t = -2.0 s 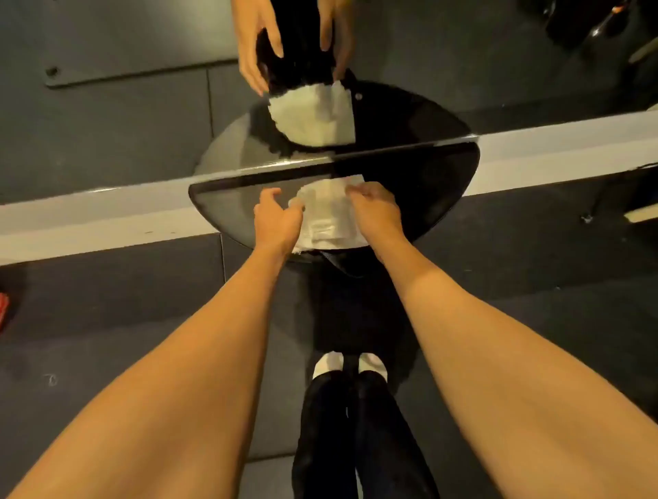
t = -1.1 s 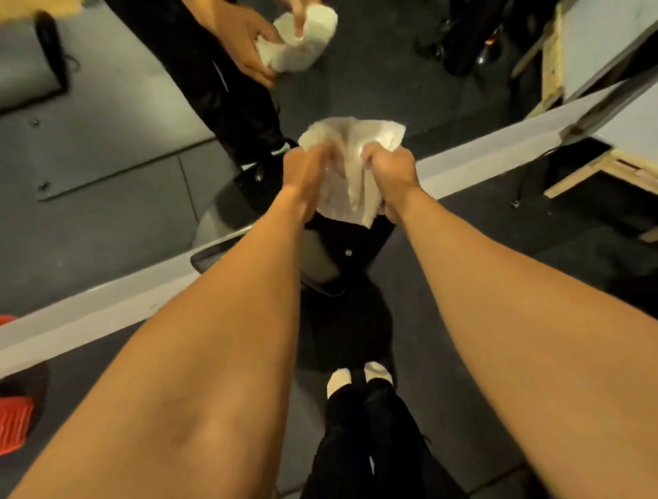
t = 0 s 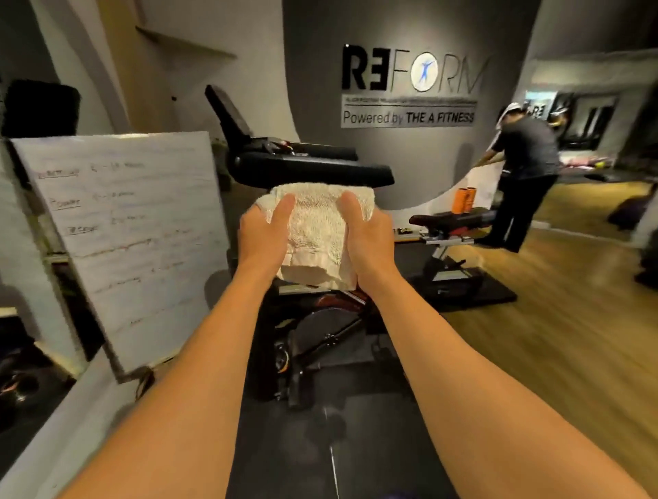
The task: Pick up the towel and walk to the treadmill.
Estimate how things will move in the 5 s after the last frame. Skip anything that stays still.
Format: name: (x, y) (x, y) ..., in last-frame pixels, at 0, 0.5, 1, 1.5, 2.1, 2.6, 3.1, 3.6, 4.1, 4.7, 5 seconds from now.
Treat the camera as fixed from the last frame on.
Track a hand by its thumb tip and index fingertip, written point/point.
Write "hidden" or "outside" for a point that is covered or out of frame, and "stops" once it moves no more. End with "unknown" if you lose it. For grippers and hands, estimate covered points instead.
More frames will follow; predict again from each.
small white towel: (318, 231) (517, 222) (638, 222) outside (649, 189) (613, 174) (568, 166) (522, 163) (486, 164) (456, 163) (445, 165)
left hand: (289, 193)/(293, 200) (503, 185)/(499, 195) (627, 188)/(627, 195) (657, 182)/(645, 189) (642, 167)/(643, 173) (606, 158)/(606, 165) (564, 153)/(561, 158) (517, 154)/(518, 157) (480, 156)/(482, 158) (451, 157)/(449, 160) (439, 160)/(439, 163)
right hand: (345, 196)/(337, 214) (553, 190)/(544, 194) (656, 209)/outside outside outside/(657, 181) (622, 165)/(617, 167) (575, 159)/(573, 159) (524, 159)/(520, 160) (486, 163)/(481, 162) (455, 162)/(451, 161) (443, 163)/(440, 164)

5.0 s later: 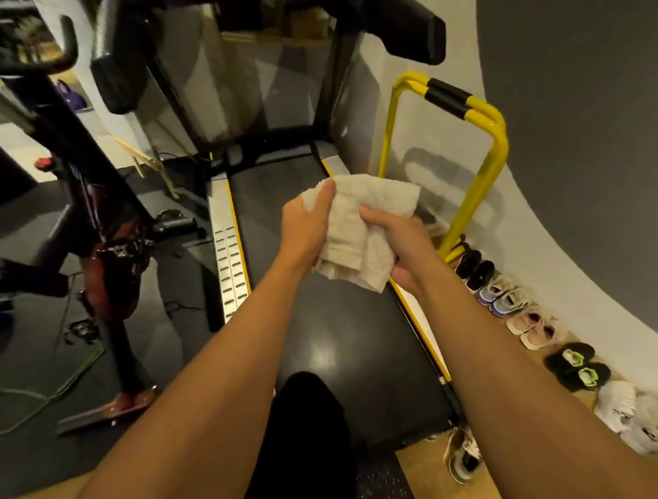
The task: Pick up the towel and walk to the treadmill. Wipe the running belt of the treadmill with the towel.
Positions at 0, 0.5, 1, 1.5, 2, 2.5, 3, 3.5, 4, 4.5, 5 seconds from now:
small white towel: (359, 229) (302, 124) (299, 51) (282, 43) (276, 63) (277, 126) (282, 159) (290, 158) (286, 155) (263, 165) (239, 174)
left hand: (330, 181)/(337, 196) (279, 94)/(283, 114) (280, 27)/(285, 47) (264, 25)/(266, 36) (261, 61)/(252, 67) (270, 123)/(273, 124) (277, 157)/(279, 160) (271, 180)/(269, 178) (271, 180)/(268, 177) (248, 180)/(246, 183) (246, 186)/(239, 184)
right hand: (358, 216)/(357, 206) (293, 120)/(297, 112) (291, 42)/(290, 40) (277, 40)/(277, 39) (268, 56)/(272, 64) (271, 125)/(273, 125) (280, 161)/(279, 159) (290, 158)/(292, 154) (288, 156)/(287, 152) (265, 169)/(264, 164) (244, 176)/(237, 173)

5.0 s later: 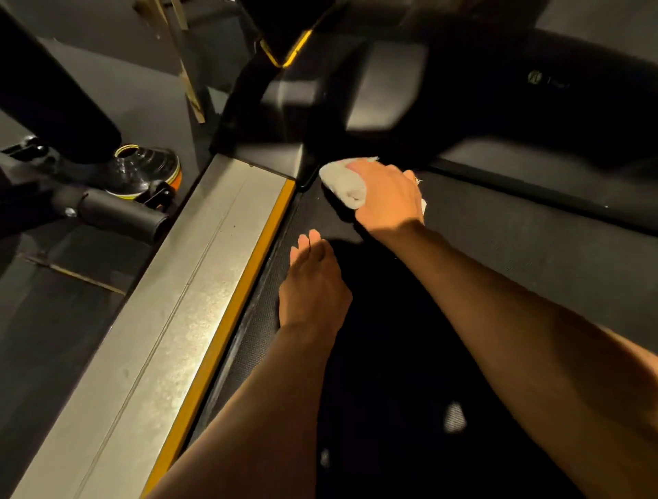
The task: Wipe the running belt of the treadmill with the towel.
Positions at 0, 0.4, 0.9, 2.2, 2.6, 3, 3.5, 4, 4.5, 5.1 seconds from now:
small white towel: (351, 183) (349, 172) (326, 179) (370, 302) (357, 326) (364, 351) (365, 203) (374, 182) (352, 263) (464, 260)
left hand: (337, 266)/(320, 230) (330, 266)/(321, 234) (293, 272)/(309, 255) (315, 304)/(301, 259) (305, 299)/(302, 257) (300, 294)/(303, 252) (308, 299)/(305, 256) (306, 302)/(309, 257) (320, 307)/(307, 256) (388, 286)/(391, 265)
right hand: (360, 204)/(345, 173) (351, 196)/(343, 161) (345, 198)/(328, 173) (364, 313)/(365, 307) (363, 340)/(343, 318) (369, 351)/(349, 330) (374, 211)/(375, 209) (395, 199)/(381, 181) (358, 271)/(354, 265) (466, 276)/(450, 269)

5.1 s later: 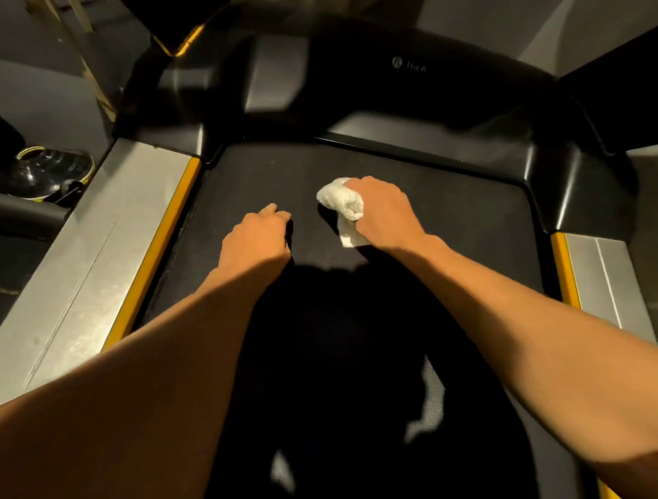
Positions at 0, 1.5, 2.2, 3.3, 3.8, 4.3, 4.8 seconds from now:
small white towel: (342, 206) (433, 217) (498, 213) (392, 205) (327, 204) (304, 220) (288, 218)
left hand: (284, 235)/(290, 221) (337, 240)/(320, 209) (332, 260)/(363, 206) (331, 258)/(327, 246) (267, 230)/(280, 225) (275, 198)/(273, 218) (250, 176)/(256, 194)
right hand: (346, 219)/(333, 215) (431, 235)/(442, 213) (503, 229)/(504, 212) (404, 216)/(399, 191) (336, 217)/(328, 195) (316, 238)/(302, 223) (280, 229)/(279, 220)

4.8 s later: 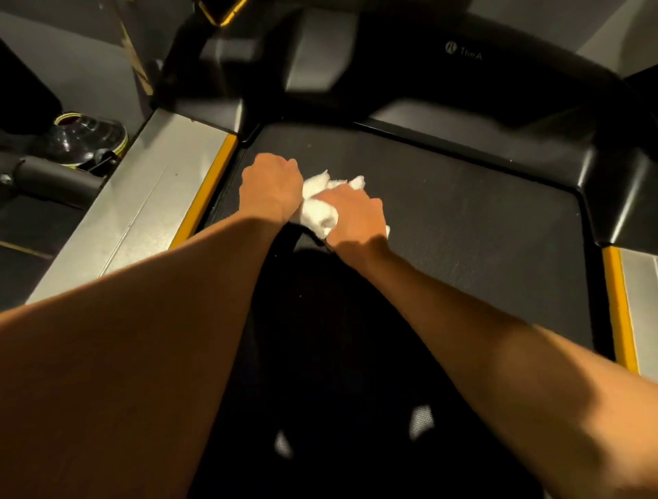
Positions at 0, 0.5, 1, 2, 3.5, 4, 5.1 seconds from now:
small white towel: (323, 206) (302, 202) (292, 210) (289, 222) (272, 324) (309, 306) (329, 237)
left hand: (291, 157)/(293, 178) (277, 163)/(277, 182) (278, 178)/(267, 171) (275, 184)/(277, 204) (237, 260)/(263, 215) (279, 284)/(281, 218) (268, 288)/(267, 214)
right hand: (315, 216)/(313, 207) (296, 215)/(294, 213) (287, 221)/(278, 205) (292, 231)/(281, 201) (295, 343)/(270, 320) (325, 313)/(303, 290) (323, 243)/(320, 234)

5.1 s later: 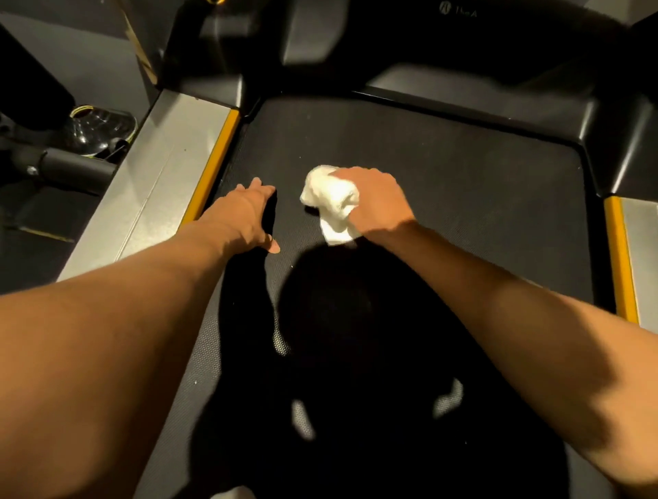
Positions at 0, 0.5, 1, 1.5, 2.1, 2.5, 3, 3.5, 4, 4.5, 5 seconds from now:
small white towel: (330, 200) (368, 233) (374, 255) (384, 266) (427, 273) (415, 316) (470, 262) (525, 244) (521, 264) (503, 291) (478, 318)
left hand: (276, 251)/(272, 184) (271, 247)/(285, 189) (318, 260)/(323, 197) (317, 260)/(321, 197) (362, 280)/(365, 218) (363, 280)/(365, 217) (364, 283)/(369, 215) (391, 292)/(412, 224) (386, 284)/(405, 217) (400, 301)/(394, 242) (401, 303)/(395, 243)
right hand: (324, 204)/(322, 198) (372, 232)/(367, 233) (384, 260)/(377, 258) (391, 284)/(386, 271) (438, 277)/(424, 270) (430, 335)/(406, 314) (478, 281)/(459, 261) (529, 250)/(530, 250) (529, 280)/(520, 260) (506, 307)/(501, 288) (490, 338)/(480, 310)

